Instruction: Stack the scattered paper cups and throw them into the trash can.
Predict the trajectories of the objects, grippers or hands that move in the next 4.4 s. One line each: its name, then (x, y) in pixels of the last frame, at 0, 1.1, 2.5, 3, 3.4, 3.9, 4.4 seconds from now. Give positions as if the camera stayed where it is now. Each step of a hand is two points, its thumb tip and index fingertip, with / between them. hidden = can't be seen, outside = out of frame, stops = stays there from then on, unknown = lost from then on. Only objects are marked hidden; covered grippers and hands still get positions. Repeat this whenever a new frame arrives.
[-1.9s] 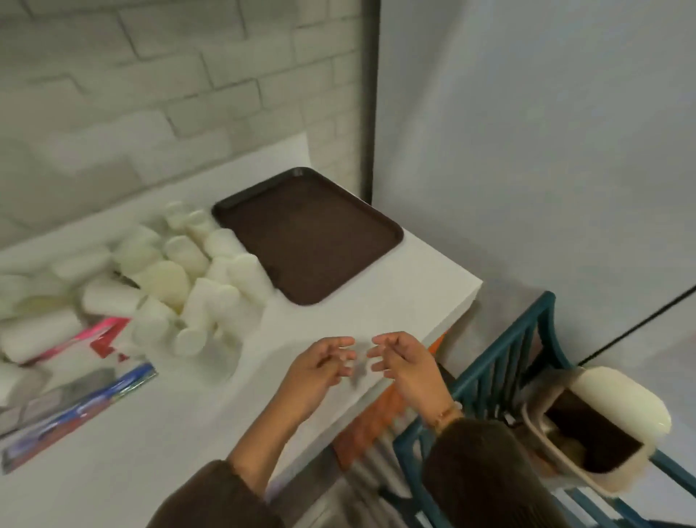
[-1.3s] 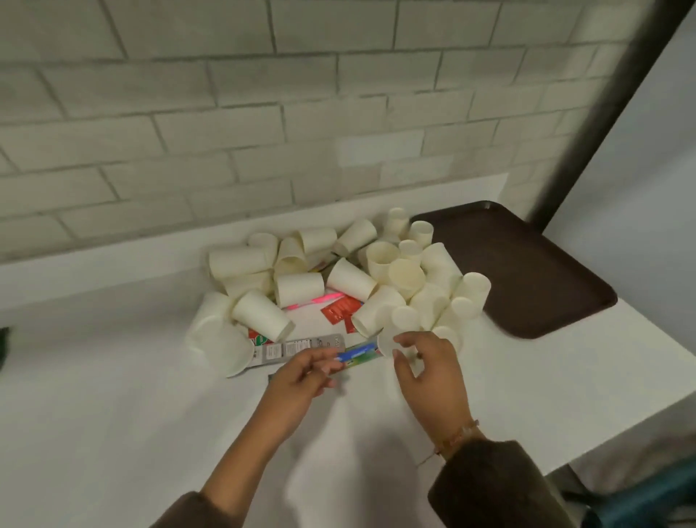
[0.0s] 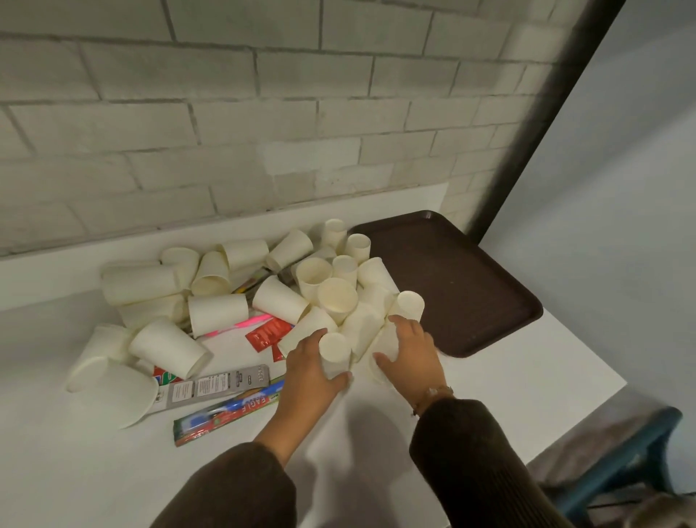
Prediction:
white paper cup: (384, 351) (358, 400) (435, 446) outside outside outside hidden
white paper cup: (334, 355) (340, 373) (458, 419) outside outside outside hidden
white paper cup: (337, 297) (337, 297) (368, 361) (561, 502) outside outside outside
white paper cup: (313, 277) (313, 277) (357, 305) (545, 431) (651, 503) (640, 503) outside
left hand: (360, 367)/(333, 332) (328, 377)/(336, 332) (359, 359)/(375, 336) (570, 496)/(596, 480) outside outside outside
right hand: (374, 348)/(390, 314) (339, 391)/(356, 372) (428, 452)/(484, 440) outside outside outside outside

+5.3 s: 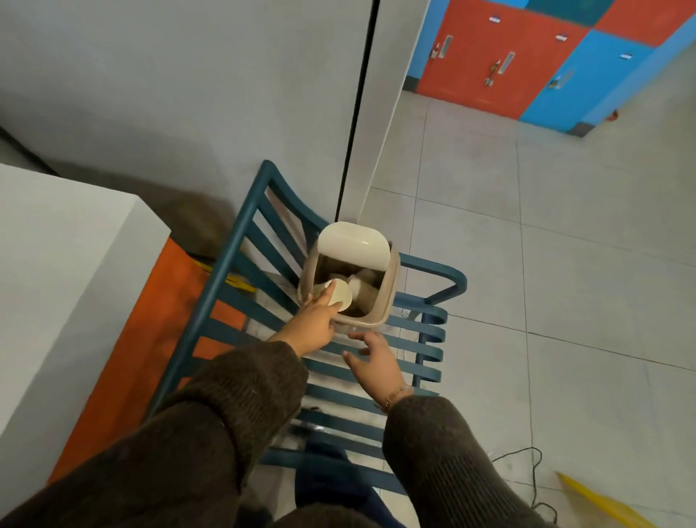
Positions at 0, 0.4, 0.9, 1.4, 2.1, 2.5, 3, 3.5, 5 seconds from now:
left hand: (330, 323)/(344, 298) (296, 328)/(308, 308) outside unknown
right hand: (342, 350)/(346, 332) (310, 344)/(305, 333) outside unknown

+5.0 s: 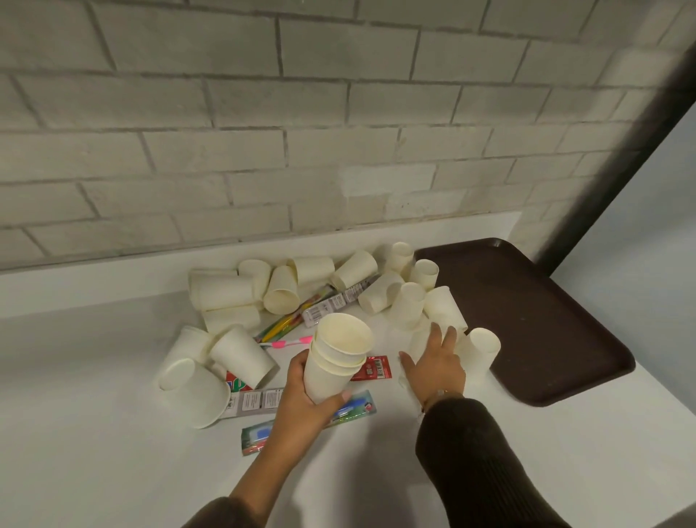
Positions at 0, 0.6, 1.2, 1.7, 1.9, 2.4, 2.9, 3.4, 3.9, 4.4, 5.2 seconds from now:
white paper cup: (325, 380) (326, 385) (331, 388) (335, 388) (332, 389) (326, 400) (310, 409) (235, 398) (91, 383) (93, 382) (403, 468)
white paper cup: (343, 337) (353, 352) (338, 362) (342, 363) (339, 363) (334, 378) (322, 387) (237, 374) (70, 355) (64, 355) (409, 430)
white paper cup: (334, 360) (339, 370) (333, 376) (339, 374) (335, 373) (331, 387) (317, 395) (238, 381) (80, 363) (77, 365) (404, 438)
white paper cup: (422, 343) (419, 362) (364, 346) (346, 352) (343, 352) (339, 367) (328, 376) (243, 362) (75, 343) (66, 344) (410, 416)
white paper cup: (477, 352) (477, 352) (477, 352) (468, 346) (466, 350) (448, 326) (357, 329) (255, 330) (71, 308) (61, 316) (410, 378)
white paper cup: (226, 292) (226, 292) (226, 292) (226, 292) (226, 292) (226, 292) (226, 292) (226, 292) (203, 290) (218, 285) (519, 506)
left hand: (353, 392)/(318, 348) (348, 405)/(324, 355) (357, 400)/(326, 349) (361, 395)/(330, 350) (359, 396)/(327, 352) (351, 413)/(323, 368) (341, 430)/(309, 372) (264, 398)/(229, 356) (129, 380)/(77, 347) (130, 380)/(72, 333) (439, 470)/(418, 384)
right hand: (401, 348)/(433, 322) (410, 341)/(462, 306) (359, 348)/(420, 282) (447, 338)/(466, 312) (455, 353)/(467, 325) (443, 345)/(460, 333) (335, 387)/(368, 319) (304, 324)/(311, 302) (211, 308)/(208, 268) (223, 307)/(226, 241) (478, 523)/(507, 501)

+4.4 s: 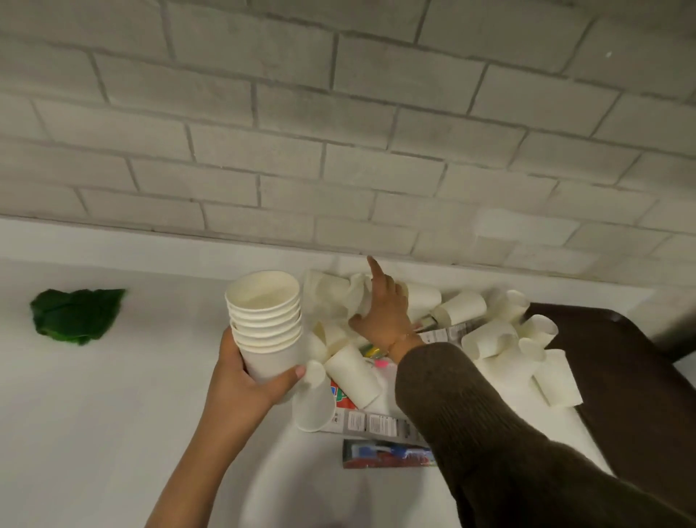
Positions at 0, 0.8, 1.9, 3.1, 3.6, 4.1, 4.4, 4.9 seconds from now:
white paper cup: (273, 364) outside outside outside hidden hidden hidden hidden
white paper cup: (269, 335) (587, 519) outside outside hidden hidden hidden hidden
white paper cup: (270, 345) outside outside outside hidden hidden hidden hidden
white paper cup: (266, 324) (591, 506) outside outside hidden hidden hidden hidden
white paper cup: (263, 297) (625, 489) outside outside hidden hidden hidden hidden
white paper cup: (357, 296) outside outside hidden hidden hidden hidden hidden
left hand: (309, 373)/(263, 313) outside/(605, 478) outside outside outside outside outside (315, 417)/(330, 398)
right hand: (353, 317)/(372, 256) outside outside outside outside outside outside (407, 432)/(399, 420)

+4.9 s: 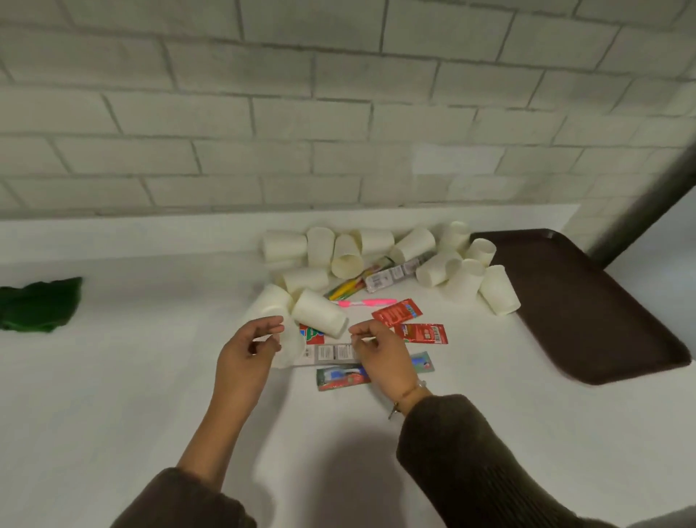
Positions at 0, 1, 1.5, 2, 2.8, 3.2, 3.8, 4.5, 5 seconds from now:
white paper cup: (320, 312) (337, 325) (345, 325) (354, 332) (340, 339) (360, 332) (422, 366) outside outside
white paper cup: (283, 341) (290, 322) (334, 303) (346, 305) (339, 315) (362, 308) (433, 348) outside outside
white paper cup: (269, 305) (269, 305) (271, 304) (267, 309) (337, 300) (366, 296) (440, 337) outside outside
white paper cup: (304, 280) (304, 280) (304, 280) (304, 280) (304, 280) (295, 279) (353, 297) outside outside
left hand: (272, 342)/(282, 322) (294, 329)/(275, 297) (291, 301)/(281, 264) (283, 318)/(256, 286) (334, 298)/(326, 279) (305, 289)/(296, 277) (344, 322)/(355, 312) outside outside
right hand: (356, 340)/(349, 333) (332, 347)/(336, 303) (328, 340)/(347, 306) (334, 343)/(356, 304) (319, 339)/(346, 298) (340, 328)/(371, 288) (406, 363)/(456, 316) (695, 523)/outside outside

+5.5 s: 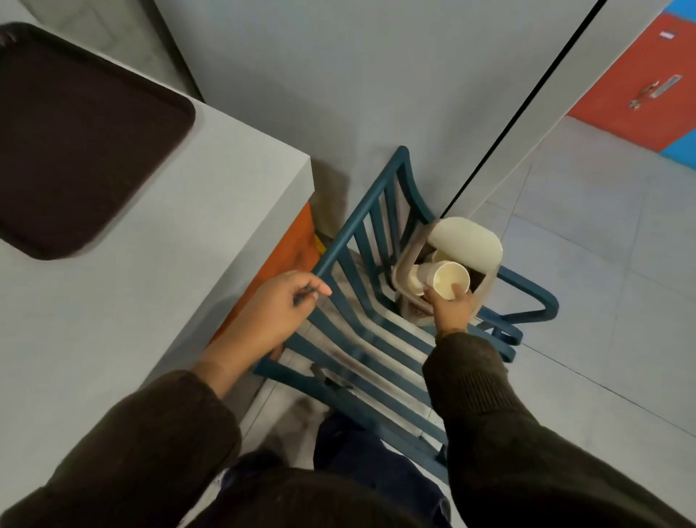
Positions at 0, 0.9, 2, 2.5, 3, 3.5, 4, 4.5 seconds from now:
white paper cup: (433, 275) (433, 299) hidden hidden hidden hidden hidden hidden
white paper cup: (443, 279) (436, 299) hidden hidden hidden hidden hidden hidden
white paper cup: (447, 280) (438, 300) hidden hidden hidden hidden hidden hidden
white paper cup: (451, 281) (440, 300) hidden hidden hidden hidden hidden hidden
left hand: (319, 294)/(335, 291) (284, 317)/(299, 313) outside outside outside outside outside outside
right hand: (426, 286)/(452, 283) (372, 283)/(379, 274) outside outside outside outside outside outside

